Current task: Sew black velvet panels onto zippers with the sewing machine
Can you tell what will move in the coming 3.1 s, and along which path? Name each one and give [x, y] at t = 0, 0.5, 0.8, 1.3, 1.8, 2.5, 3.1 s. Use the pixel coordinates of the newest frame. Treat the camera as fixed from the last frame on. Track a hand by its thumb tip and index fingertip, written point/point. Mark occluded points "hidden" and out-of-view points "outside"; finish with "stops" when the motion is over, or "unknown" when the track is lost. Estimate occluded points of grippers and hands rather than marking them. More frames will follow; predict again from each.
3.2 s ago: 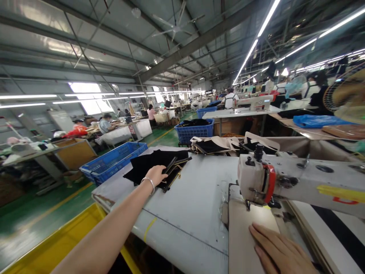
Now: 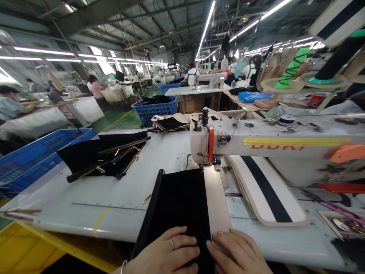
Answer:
black velvet panel with zipper: [178, 213] [174, 199] [175, 192] [178, 172] [178, 159] [178, 149] [179, 148]
beige panel with black stripe: [217, 209] [215, 201] [215, 195] [213, 184] [211, 176] [210, 170] [210, 170]
left hand: outside/[198, 270] [201, 232]/[211, 212] [203, 245]/[208, 230] [200, 217]/[207, 215] [197, 190]/[203, 189] [197, 173]/[202, 174] [197, 173]/[201, 174]

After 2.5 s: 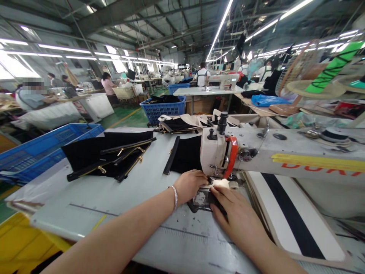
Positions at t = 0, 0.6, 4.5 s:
black velvet panel with zipper: [186, 155] [186, 155] [176, 124]
left hand: [205, 184]/[210, 186] [205, 183]/[208, 186] [129, 146]/[131, 141]

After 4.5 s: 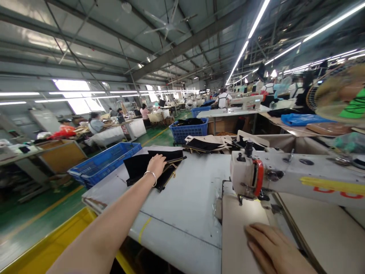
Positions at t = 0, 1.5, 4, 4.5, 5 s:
black velvet panel with zipper: [165, 157] [222, 253] [219, 226] [218, 208] [219, 194]
beige panel with black stripe: hidden outside [264, 243] [261, 226] [257, 216]
left hand: [168, 162]/[169, 158] [236, 209]/[235, 207] outside/[258, 261] outside [243, 246]/[249, 246]

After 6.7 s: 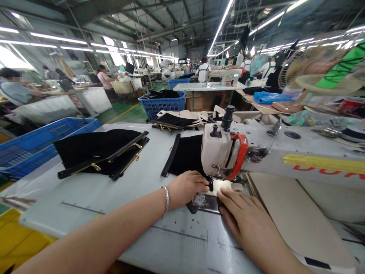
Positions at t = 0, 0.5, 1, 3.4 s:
left hand: [203, 191]/[209, 192] [203, 180]/[210, 184] [202, 180]/[209, 184] [178, 218]/[182, 207]
right hand: [225, 208]/[218, 195] [221, 201]/[217, 185] [223, 201]/[217, 187] [269, 230]/[278, 203]

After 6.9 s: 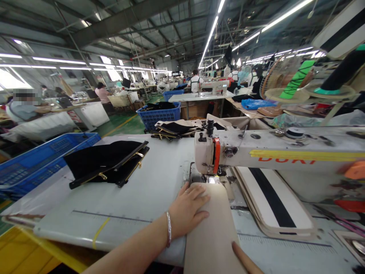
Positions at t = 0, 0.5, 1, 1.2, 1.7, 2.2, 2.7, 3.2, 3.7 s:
black velvet panel with zipper: [107, 157] [107, 157] [107, 157] [107, 157] [99, 154] [157, 232] [179, 235] [185, 233] [186, 233]
beige panel with black stripe: [210, 232] [206, 226] [202, 230] [199, 220] [203, 230] [203, 230] [203, 230] [221, 236] [221, 233]
left hand: [209, 215]/[214, 197] [206, 203]/[212, 189] [204, 203]/[210, 190] [156, 167]/[161, 165] [102, 157]/[106, 150] [163, 187]/[164, 182] [198, 187]/[200, 185] [202, 184]/[203, 184] [203, 192]/[207, 188]

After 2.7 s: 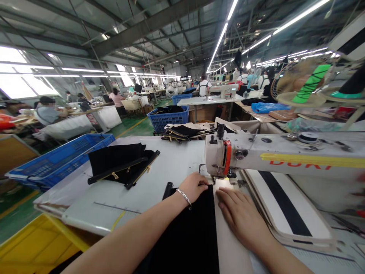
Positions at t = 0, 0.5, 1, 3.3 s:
black velvet panel with zipper: [188, 232] [195, 231] [196, 231] [192, 190]
beige panel with black stripe: [229, 236] [233, 238] [233, 238] [227, 202]
left hand: [207, 187]/[209, 186] [211, 185]/[212, 185] [212, 193]/[216, 189] [215, 239]/[220, 236]
right hand: [222, 205]/[217, 192] [221, 205]/[216, 190] [221, 205]/[216, 190] [230, 253]/[220, 235]

